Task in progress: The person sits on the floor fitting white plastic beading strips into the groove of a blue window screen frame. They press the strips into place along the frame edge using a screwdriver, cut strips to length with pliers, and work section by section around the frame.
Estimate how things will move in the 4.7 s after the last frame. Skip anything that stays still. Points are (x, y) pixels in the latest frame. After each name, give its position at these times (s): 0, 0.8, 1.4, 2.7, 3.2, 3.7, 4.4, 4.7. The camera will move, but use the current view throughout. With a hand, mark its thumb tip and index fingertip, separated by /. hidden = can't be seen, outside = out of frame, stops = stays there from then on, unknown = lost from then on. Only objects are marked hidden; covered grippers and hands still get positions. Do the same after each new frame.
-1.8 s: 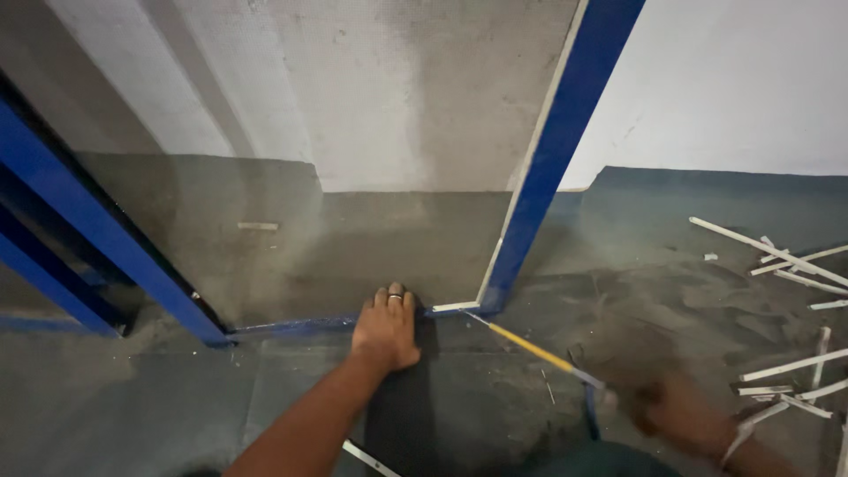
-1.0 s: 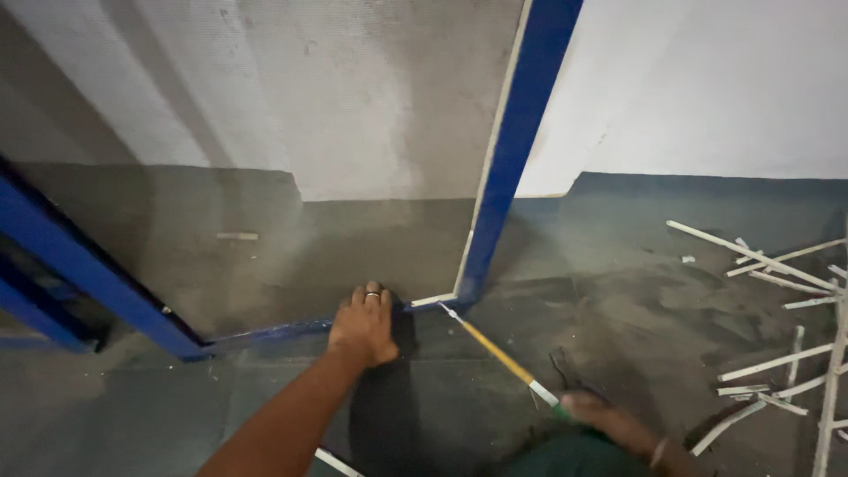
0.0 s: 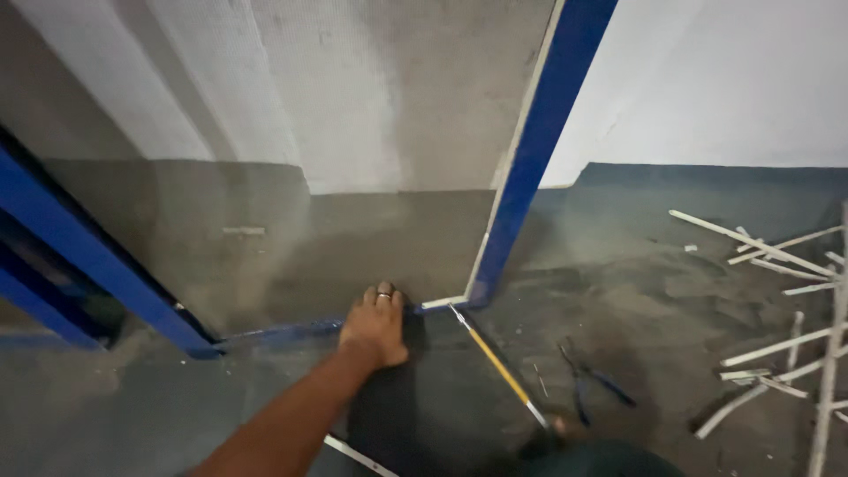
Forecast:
yellow-shaft screwdriver with green handle: (521, 394) (479, 293) (556, 361) (541, 404) (563, 348) (553, 363) (607, 359) (589, 347)
blue window screen frame: (318, 159) (328, 166) (323, 151) (325, 184) (325, 178) (321, 173) hidden hidden
left hand: (399, 345)/(393, 290) (409, 358)/(399, 298) (407, 355)/(399, 294) (388, 372)/(386, 314) (387, 367)/(385, 313) (379, 377)/(377, 322) (584, 311)/(603, 296) (595, 344)/(598, 321)
right hand: (569, 391)/(555, 403) (494, 285)/(521, 291) (591, 376)/(583, 373) (568, 411)/(557, 400) (604, 364)/(595, 351) (586, 374)/(583, 377) (650, 265)/(650, 286) (627, 275)/(636, 286)

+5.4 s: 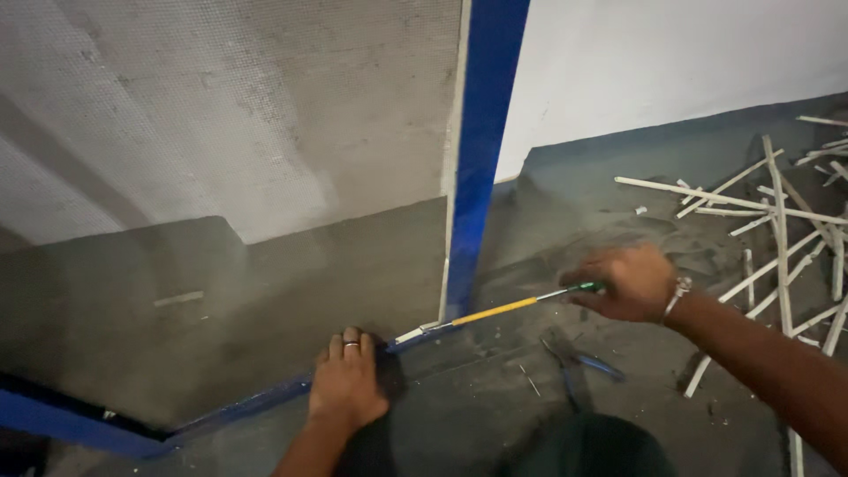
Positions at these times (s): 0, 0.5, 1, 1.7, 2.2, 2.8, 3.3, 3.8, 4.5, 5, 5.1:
yellow-shaft screwdriver with green handle: (527, 302) (521, 323) (511, 287) (546, 316) (534, 348) (523, 376) stops
blue window screen frame: (258, 199) (261, 215) (240, 206) (237, 186) (253, 189) (273, 194) (247, 210) (247, 198) (259, 227) (246, 229) (229, 221)
short white beading piece: (409, 335) (409, 335) (409, 335) (409, 335) (398, 332) (386, 328) (400, 335) (420, 326) (409, 330) (384, 336) (372, 351)
left hand: (372, 392)/(359, 333) (376, 395)/(361, 337) (373, 386)/(356, 331) (368, 354)/(357, 331) unknown
right hand: (567, 299)/(561, 281) (543, 310)/(558, 309) (525, 253)/(556, 256) (579, 300)/(590, 285) (578, 319)/(585, 325) (429, 302)/(457, 287) (431, 305)/(465, 280) (435, 301)/(471, 280) (421, 309)/(461, 279) (421, 314)/(459, 285) (419, 318)/(455, 287)

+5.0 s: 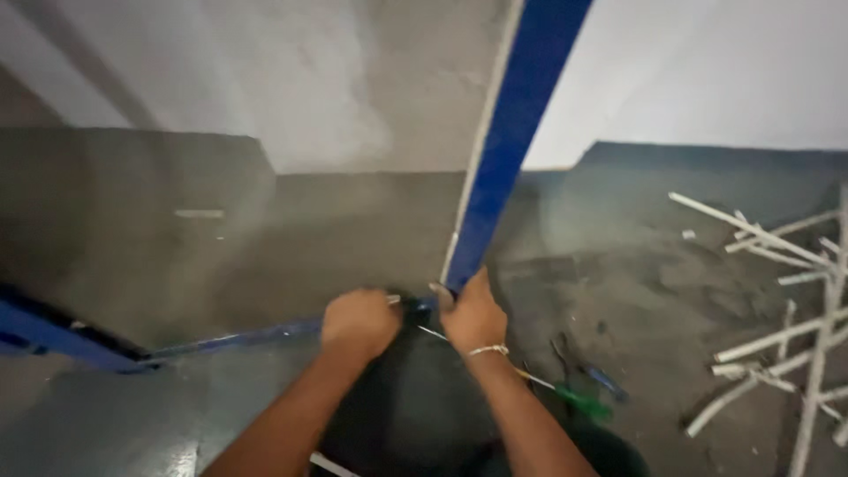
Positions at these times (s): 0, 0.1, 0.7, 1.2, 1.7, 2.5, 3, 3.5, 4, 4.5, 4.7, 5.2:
yellow-shaft screwdriver with green handle: (519, 372) (519, 372) (519, 372) (519, 372) (519, 372) (519, 372) (519, 372) (519, 372) (519, 372) (519, 372) (511, 349) (329, 403)
blue window screen frame: (278, 159) (264, 149) (254, 150) (246, 137) (246, 141) (236, 144) (263, 90) (268, 36) (336, 108) (349, 113) stops
short white beading piece: (392, 299) (379, 312) (371, 315) (403, 328) (438, 341) stops
short white beading piece: hidden (352, 319) (342, 324) hidden hidden hidden (379, 387) stops
long white beading strip: (480, 139) (480, 139) (480, 139) (480, 139) (480, 139) (480, 139) (471, 68) (523, 147) (400, 261) (371, 263) stops
left hand: (389, 312)/(380, 321) (379, 302)/(370, 317) (358, 311)/(365, 332) (386, 302)/(377, 307) (374, 362)/(352, 364) (397, 330)/(368, 312) outside outside unknown
right hand: (432, 286)/(476, 267) (429, 289)/(472, 267) (419, 289)/(464, 265) (417, 283)/(466, 262) (420, 281)/(470, 262) (418, 284)/(451, 275) (477, 119)/(493, 108) (647, 74)/(618, 72) (432, 236)/(420, 254) (557, 370)/(562, 317) (552, 353)/(543, 314) (538, 390)/(546, 365)

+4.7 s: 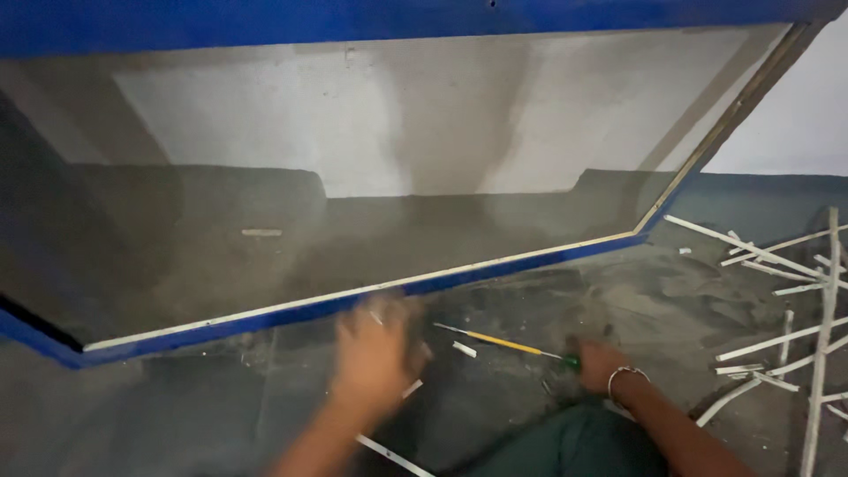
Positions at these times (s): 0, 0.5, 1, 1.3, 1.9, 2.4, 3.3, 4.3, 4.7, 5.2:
yellow-shaft screwdriver with green handle: (530, 350) (371, 395) (132, 355) outside outside (93, 275) (187, 260) (251, 357) (237, 406) (205, 420)
blue-handled pliers: hidden hidden (471, 387) (358, 381) (361, 381) (71, 206) (346, 364) (346, 383) (346, 391) (346, 391)
left hand: (416, 349)/(403, 303) (407, 382)/(414, 374) (146, 276)/(140, 299) outside outside (124, 240)/(119, 257) (128, 329)/(103, 332) (78, 312)/(79, 327) (149, 333)/(161, 341) (137, 321)/(153, 337)
right hand: (570, 371)/(561, 334) (558, 406)/(566, 384) (453, 359)/(456, 330) (386, 390)/(373, 367) (386, 392)/(374, 367) (169, 192)/(163, 165) (339, 356)/(355, 322) (321, 387)/(312, 384) (311, 459)/(324, 444) (316, 334)/(297, 310)

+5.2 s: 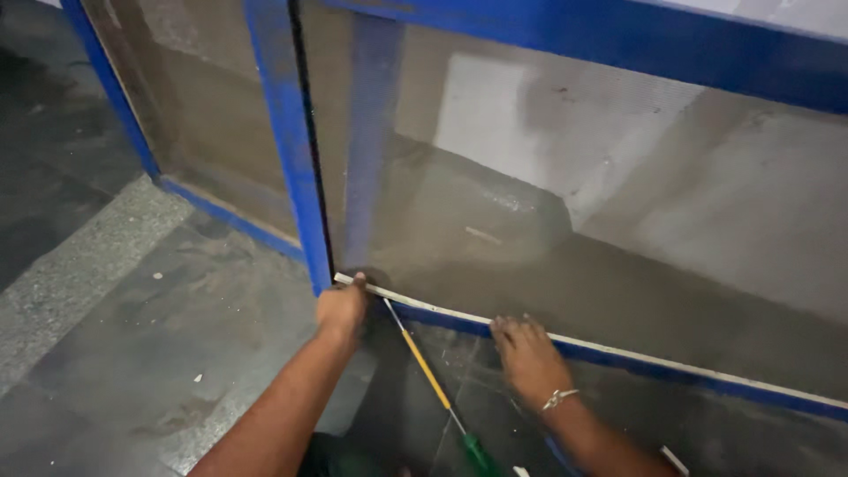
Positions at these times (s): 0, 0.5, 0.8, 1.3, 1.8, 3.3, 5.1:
yellow-shaft screwdriver with green handle: (443, 397) (443, 397) (443, 397) (443, 397) (463, 390) (620, 286) (547, 435)
blue-handled pliers: (559, 450) hidden hidden hidden (559, 449) (814, 316) (639, 451)
medium white beading piece: (364, 286) (465, 265) (373, 284) (199, 359) (187, 316) stops
left hand: (361, 271)/(363, 288) (448, 294)/(447, 277) (382, 274)/(383, 274) (344, 294)/(326, 265) (484, 420)/(495, 395) (633, 255)/(601, 271) (421, 310)/(402, 284)
right hand: (504, 354)/(494, 323) (499, 354)/(495, 334) (497, 350)/(488, 318) (503, 355)/(495, 326) outside/(572, 429) (725, 352)/(731, 349) outside

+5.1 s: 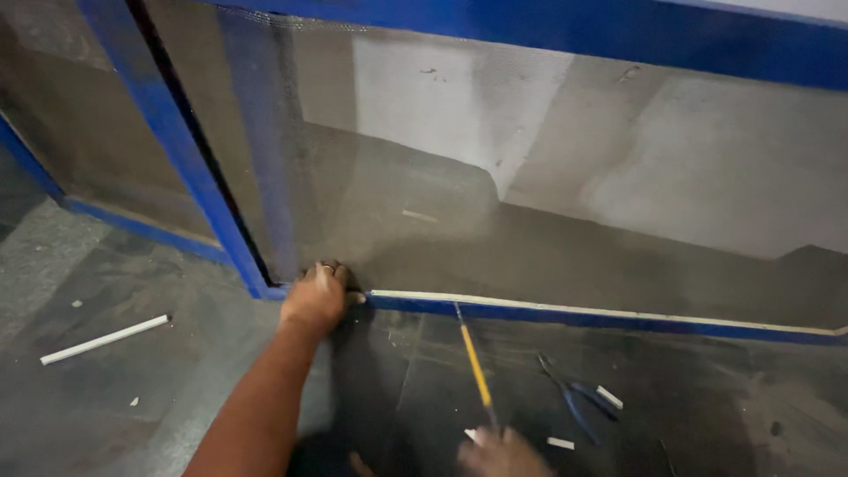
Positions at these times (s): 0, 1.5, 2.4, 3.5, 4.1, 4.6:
yellow-shaft screwdriver with green handle: (485, 395) (579, 318) (567, 367) (554, 348) (533, 361) (548, 317)
long white beading strip: (603, 311) (603, 311) (603, 311) (591, 312) (591, 312) (579, 314)
left hand: (363, 298)/(341, 275) (365, 298)/(340, 271) (376, 300)/(352, 276) (370, 300)/(337, 273) (383, 295)/(336, 269) (382, 296)/(341, 271)
right hand: outside/(461, 455) (621, 334)/(597, 312) (579, 389)/(597, 396) (585, 375)/(572, 363) (552, 391)/(541, 377) (574, 338)/(560, 320)

